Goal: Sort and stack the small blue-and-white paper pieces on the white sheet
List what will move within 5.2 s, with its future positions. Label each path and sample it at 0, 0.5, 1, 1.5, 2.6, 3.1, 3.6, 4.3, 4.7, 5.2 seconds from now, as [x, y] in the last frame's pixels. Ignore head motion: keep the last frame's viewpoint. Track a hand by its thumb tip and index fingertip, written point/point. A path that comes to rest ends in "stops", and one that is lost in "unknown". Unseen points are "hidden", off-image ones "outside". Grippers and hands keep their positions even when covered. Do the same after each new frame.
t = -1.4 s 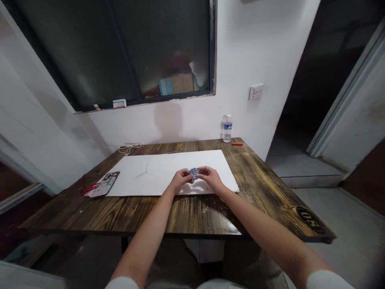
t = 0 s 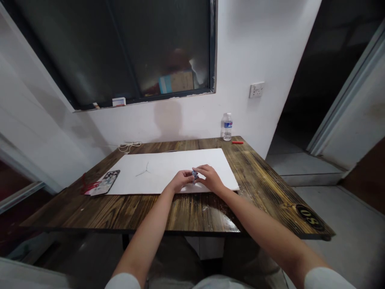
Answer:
left hand: [195, 178]/[196, 175] [194, 176]/[196, 175] [195, 176]/[197, 176] [194, 172]/[195, 174] [196, 174]/[197, 174] [195, 178]/[196, 175] [194, 178]/[197, 175] [195, 177]/[194, 172] [187, 174]/[192, 172] [191, 179]/[193, 177]
right hand: [194, 179]/[191, 169] [196, 177]/[195, 172] [196, 177]/[198, 177] [199, 170]/[203, 173] [197, 172]/[198, 173] [198, 178]/[197, 172] [199, 178]/[197, 174] [200, 174]/[198, 172] [197, 181]/[193, 181] [201, 183]/[194, 178]

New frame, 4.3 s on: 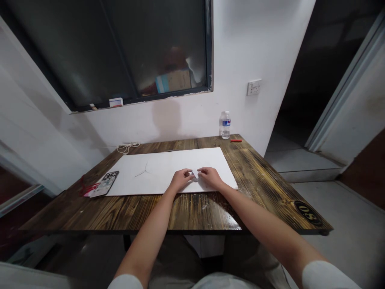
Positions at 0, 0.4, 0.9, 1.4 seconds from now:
left hand: [194, 176]/[193, 172] [186, 173]/[191, 171] [190, 179]/[192, 176] [195, 181]/[198, 172]
right hand: [199, 174]/[197, 172] [196, 180]/[192, 180] [200, 182]/[193, 178] [199, 173]/[196, 169]

